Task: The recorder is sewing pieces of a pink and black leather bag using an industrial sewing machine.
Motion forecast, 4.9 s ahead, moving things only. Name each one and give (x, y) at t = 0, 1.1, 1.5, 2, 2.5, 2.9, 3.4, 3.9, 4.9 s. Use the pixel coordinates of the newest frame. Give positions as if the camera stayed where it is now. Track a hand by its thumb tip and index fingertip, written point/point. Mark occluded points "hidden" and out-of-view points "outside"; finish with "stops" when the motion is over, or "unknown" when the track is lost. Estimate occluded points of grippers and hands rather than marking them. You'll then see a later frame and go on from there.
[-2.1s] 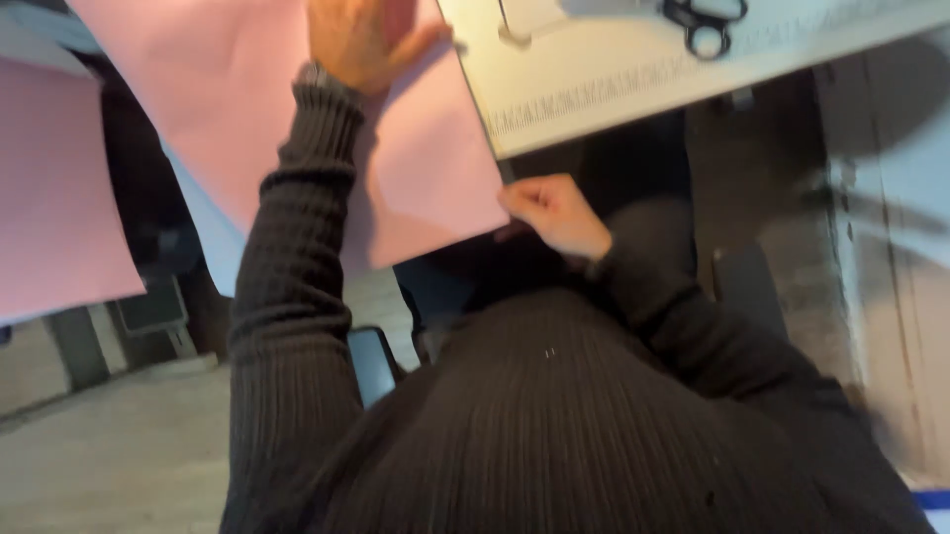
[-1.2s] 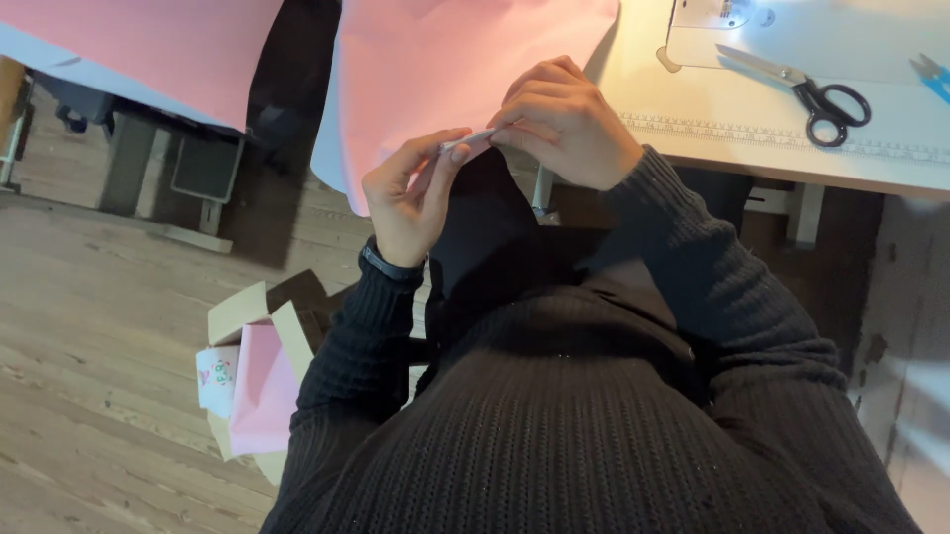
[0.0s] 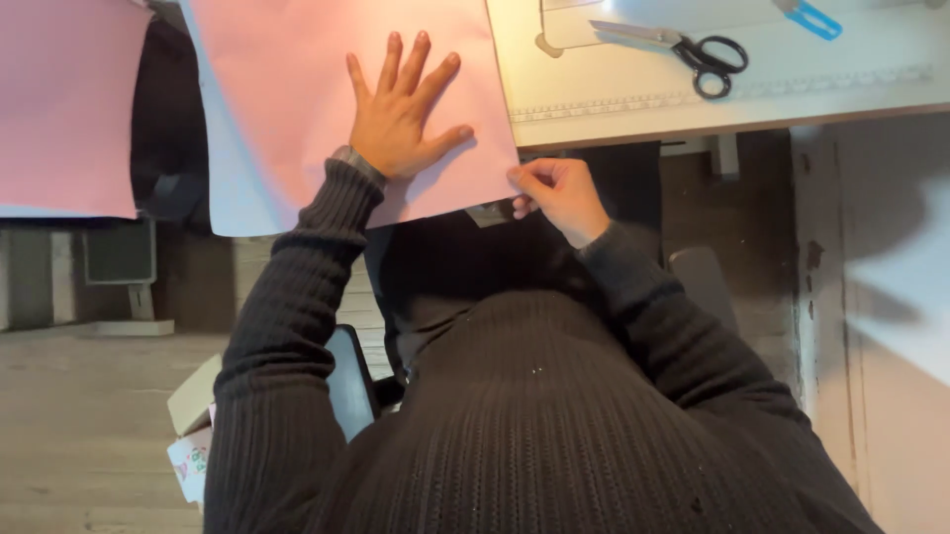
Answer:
pink and black leather bag piece: (334, 96) (352, 96) (353, 99) (357, 105) (363, 103) (367, 111) (364, 108) (373, 116) (375, 118)
left hand: (468, 123)/(453, 49) (472, 134)/(507, 97) (484, 146)/(514, 102) (482, 159)/(514, 113) (491, 185)/(523, 136) (495, 189)/(527, 121) (491, 196)/(524, 118) (497, 188)/(528, 112) (515, 177)/(535, 119)
right hand: (516, 166)/(511, 176) (519, 164)/(515, 179) (525, 166)/(519, 177) (518, 143)/(510, 161) (528, 158)/(516, 172) (526, 144)/(517, 153) (526, 152)/(520, 168) (530, 144)/(521, 157) (532, 143)/(523, 156)

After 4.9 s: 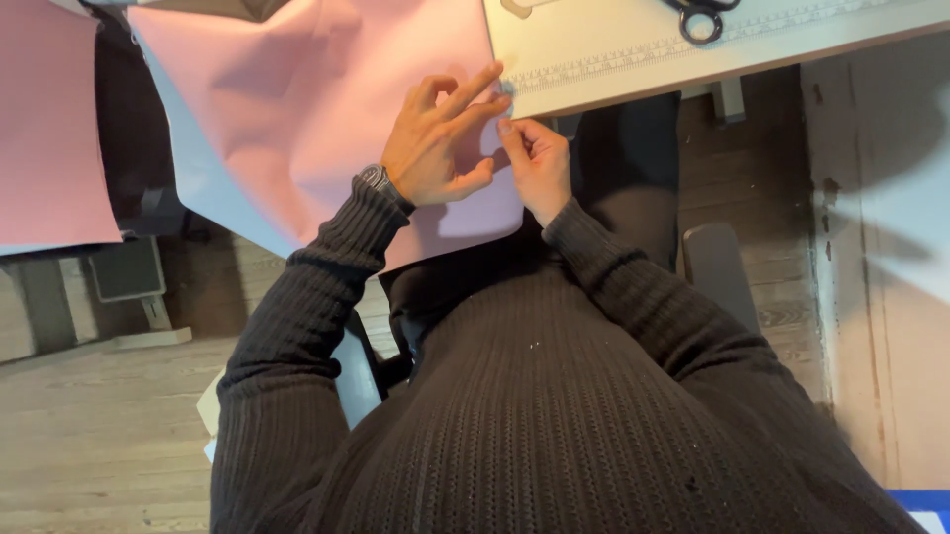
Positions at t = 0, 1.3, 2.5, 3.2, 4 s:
pink and black leather bag piece: (334, 119) (332, 122) (346, 59) (360, 54) (366, 58)
black-handled scissors: (698, 15) (698, 15) outside outside outside
left hand: (488, 165)/(501, 100) (513, 157)/(494, 55) (509, 37)/outside (535, 33)/outside (540, 41)/outside
right hand: (504, 125)/(496, 139) (509, 137)/(504, 147) outside outside outside

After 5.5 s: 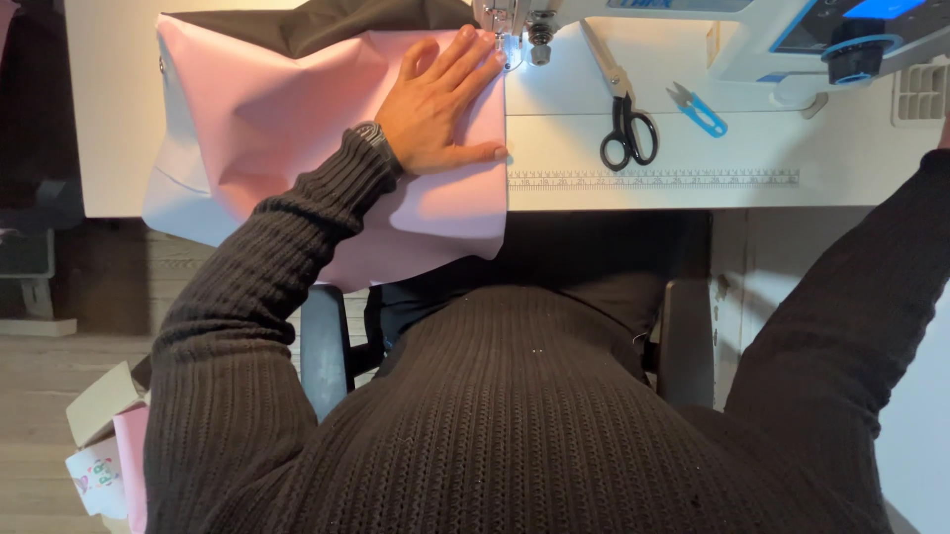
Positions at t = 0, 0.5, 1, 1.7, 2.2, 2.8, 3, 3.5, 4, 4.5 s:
pink and black leather bag piece: (327, 133) (320, 123) (319, 136) (325, 141) (327, 137) (317, 148) (312, 154) (300, 154) (306, 151) (310, 151)

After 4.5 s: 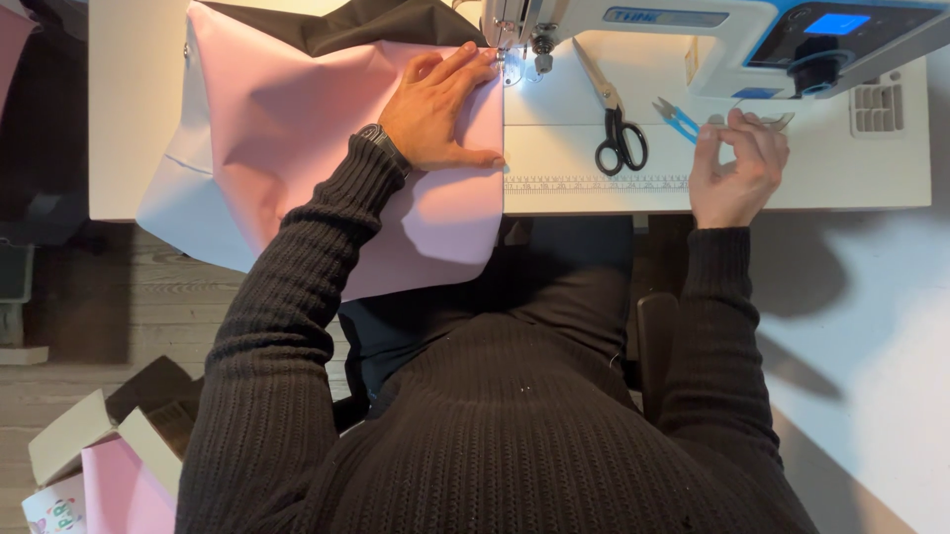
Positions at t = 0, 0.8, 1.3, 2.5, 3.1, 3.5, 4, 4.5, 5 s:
pink and black leather bag piece: (327, 145) (329, 149) (333, 147) (349, 164) stops
black-handled scissors: (613, 111) (613, 111) (613, 111) (613, 111) (613, 111) (613, 111) (613, 111) (657, 128) (601, 301)
left hand: (500, 163)/(492, 71) (503, 163)/(493, 70) (508, 165)/(497, 74) (528, 51)/(532, 54) (506, 83)/(508, 101) (510, 109)/(511, 123) (504, 274)/(507, 277) (484, 334)/(478, 335) (505, 334)/(499, 332)

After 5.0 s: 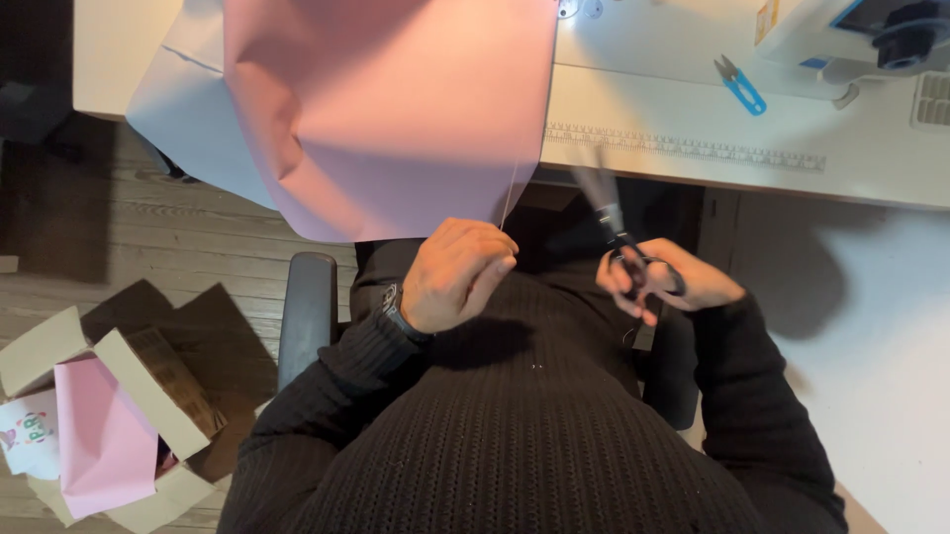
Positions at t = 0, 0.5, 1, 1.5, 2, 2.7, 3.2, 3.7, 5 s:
black-handled scissors: (615, 230) (546, 246) (664, 187) (675, 82) (689, 72) stops
left hand: (511, 260)/(505, 256) (500, 247)/(494, 244) (150, 277)/(129, 289) (154, 200)/(98, 192) (326, 152)/(287, 139) (530, 159)/(539, 154) (535, 101)/(539, 95) (535, 118)/(533, 116) outside
right hand: (645, 268)/(626, 284) (592, 274)/(583, 295) (663, 238)/(668, 231) (668, 120)/(684, 101) (506, 140)/(499, 136) (559, 81)/(563, 84) (546, 113)/(555, 108) (562, 107)/(560, 83) outside

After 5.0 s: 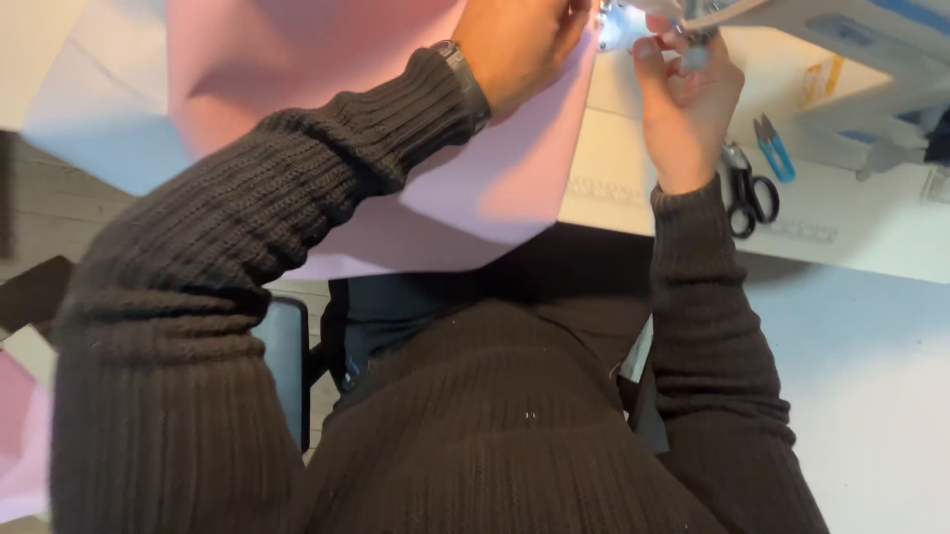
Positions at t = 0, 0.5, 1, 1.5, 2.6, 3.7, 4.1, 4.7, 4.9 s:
left hand: (585, 22)/(578, 13) outside outside outside (727, 26)/outside outside outside outside outside
right hand: (640, 54)/(651, 34) outside (725, 4)/outside outside (779, 61)/(821, 19) outside/(818, 4) outside outside outside

